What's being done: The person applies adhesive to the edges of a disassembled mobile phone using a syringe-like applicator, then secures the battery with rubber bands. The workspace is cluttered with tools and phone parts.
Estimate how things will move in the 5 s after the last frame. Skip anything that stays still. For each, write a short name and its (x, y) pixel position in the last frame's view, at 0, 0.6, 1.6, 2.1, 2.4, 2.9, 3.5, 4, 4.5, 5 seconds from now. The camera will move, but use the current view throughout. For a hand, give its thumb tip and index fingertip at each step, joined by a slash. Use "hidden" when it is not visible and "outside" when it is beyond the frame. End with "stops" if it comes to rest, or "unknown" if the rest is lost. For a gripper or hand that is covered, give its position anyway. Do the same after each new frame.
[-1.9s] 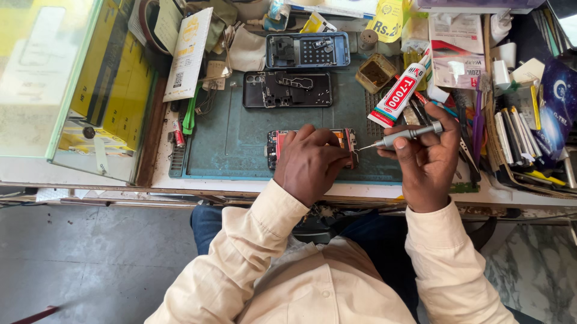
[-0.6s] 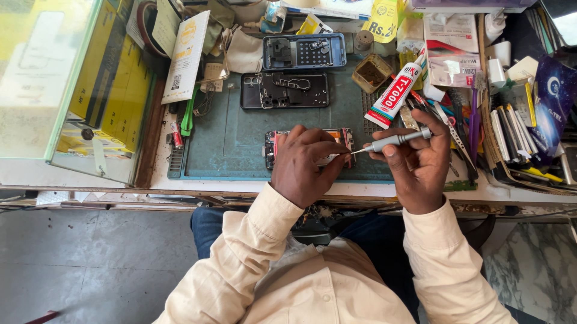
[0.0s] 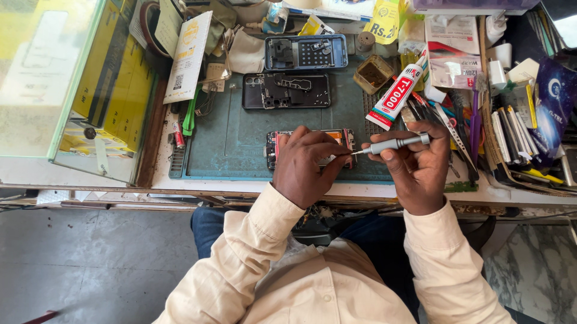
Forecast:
grey precision screwdriver: (391, 145) (384, 126) (377, 124) (377, 123) (373, 122) (372, 121) (374, 123) (373, 120) (379, 123) (391, 129)
left hand: (347, 161)/(349, 153) (316, 175)/(299, 121) (315, 174)/(298, 126) (316, 174)/(299, 124) (315, 176)/(298, 126) (315, 176)/(297, 126) (314, 174)/(298, 125) (315, 174)/(297, 125) (314, 174)/(299, 126) (322, 168)/(316, 139)
right hand: (386, 152)/(410, 124) (376, 133)/(399, 95) (362, 130)/(373, 96) (360, 128)/(374, 92) (362, 133)/(374, 92) (363, 134)/(374, 89) (365, 133)/(371, 95) (362, 130)/(373, 86) (371, 133)/(388, 91) (380, 137)/(416, 95)

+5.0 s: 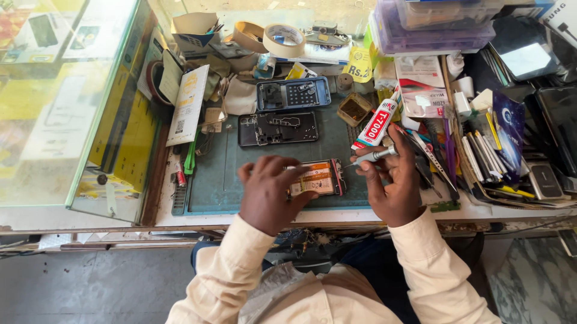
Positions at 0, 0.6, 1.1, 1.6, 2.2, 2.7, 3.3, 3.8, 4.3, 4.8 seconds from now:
grey precision screwdriver: (373, 157) (373, 158) (377, 160) (379, 167) (379, 167) (379, 167) (387, 164) (385, 164) (377, 160) (367, 163)
left hand: (314, 195)/(307, 168) (334, 191)/(338, 187) (333, 176)/(332, 173) (332, 167)/(327, 169) (333, 166)/(329, 169) (333, 167)/(330, 168) (340, 169)/(340, 167) (341, 173)/(338, 170) (309, 193)/(298, 150) (304, 203)/(287, 152)
right hand: (365, 164)/(391, 127) (364, 166)/(387, 128) (369, 167)/(397, 129) (372, 174)/(395, 150) (372, 174)/(396, 154) (372, 174)/(398, 155) (381, 169)/(408, 157) (379, 171)/(405, 146) (369, 165)/(399, 130) (359, 170)/(377, 137)

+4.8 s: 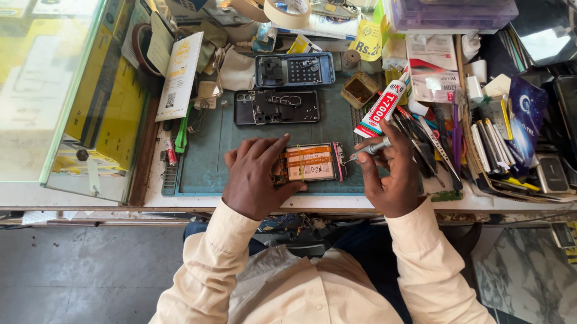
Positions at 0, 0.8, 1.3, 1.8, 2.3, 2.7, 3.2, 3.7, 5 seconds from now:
grey precision screwdriver: (371, 149) (355, 150) (357, 147) (357, 146) (357, 146) (354, 146) (358, 145) (366, 143) (351, 151)
left hand: (302, 189)/(285, 135) (301, 187)/(285, 137) (302, 188)/(286, 138) (301, 186)/(286, 136) (302, 186)/(286, 136) (301, 188)/(284, 136) (302, 188)/(287, 137) (304, 186)/(287, 136) (314, 176)/(310, 163)
right hand: (361, 157)/(383, 121) (354, 160)/(352, 125) (356, 157)/(357, 120) (353, 159)/(354, 119) (352, 157)/(352, 118) (346, 161)/(353, 118) (349, 158)/(358, 117) (358, 152)/(371, 112) (347, 158)/(367, 127)

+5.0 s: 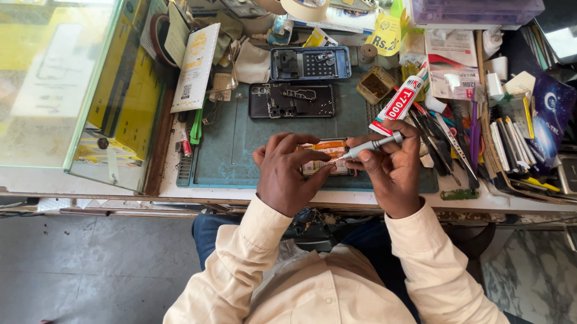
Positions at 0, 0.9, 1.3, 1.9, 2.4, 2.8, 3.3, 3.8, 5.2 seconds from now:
grey precision screwdriver: (367, 148) (367, 149) (367, 150) (381, 139) (370, 143) (364, 144) (368, 138) (369, 138) (359, 144)
left hand: (328, 171)/(325, 159) (327, 171)/(327, 162) (327, 171)/(327, 163) (334, 179)/(318, 136) (334, 181)/(319, 138) (334, 180)/(318, 141) (334, 179)/(326, 149) stops
right hand: (364, 154)/(385, 123) (362, 157)/(382, 126) (358, 157)/(379, 126) (370, 148)/(392, 109) (359, 152)/(369, 115) (351, 156)/(364, 113) (353, 149)/(365, 109) (354, 148)/(367, 110) (350, 154)/(351, 120)

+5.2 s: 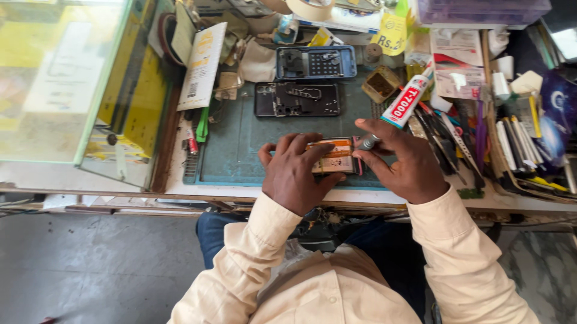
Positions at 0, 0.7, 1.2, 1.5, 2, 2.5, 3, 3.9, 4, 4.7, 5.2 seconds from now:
grey precision screwdriver: (367, 143) (371, 133) (345, 52) (337, 54) (363, 54) (381, 155) (378, 159) (376, 159) (376, 159) (389, 133) (374, 131)
left hand: (339, 180)/(330, 148) (343, 182)/(330, 152) (338, 182)/(328, 151) (339, 181)/(329, 149) (342, 179)/(329, 149) (343, 177)/(331, 161) (334, 171)/(334, 164) (333, 169)/(337, 163) (333, 170)/(337, 163) (343, 180)/(330, 144) (342, 180)/(328, 145)
right hand: (358, 153)/(359, 119) (363, 151)/(363, 107) (343, 62)/(345, 36) (334, 64)/(337, 39) (352, 67)/(368, 41) (373, 160)/(401, 140) (371, 166)/(396, 147) (367, 167)/(393, 141) (368, 166)/(393, 136) (377, 142)/(394, 106) (358, 141)/(367, 102)

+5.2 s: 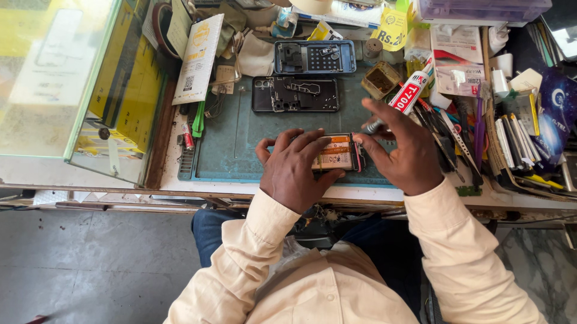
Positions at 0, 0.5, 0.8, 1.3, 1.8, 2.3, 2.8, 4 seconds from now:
grey precision screwdriver: (373, 127) (377, 122) (373, 123) (373, 120) (368, 124) (373, 44) (342, 44) (377, 144)
left hand: (340, 176)/(326, 141) (340, 176)/(327, 142) (341, 176)/(326, 141) (339, 176)/(326, 141) (338, 175)/(325, 142) (339, 176)/(326, 142) (340, 176)/(327, 141) (341, 173)/(333, 158)
right hand: (357, 137)/(367, 97) (356, 133)/(369, 95) (356, 136)/(368, 93) (357, 132)/(367, 91) (357, 137)/(362, 93) (361, 56)/(377, 22) (336, 58)/(341, 26) (373, 149)/(393, 118)

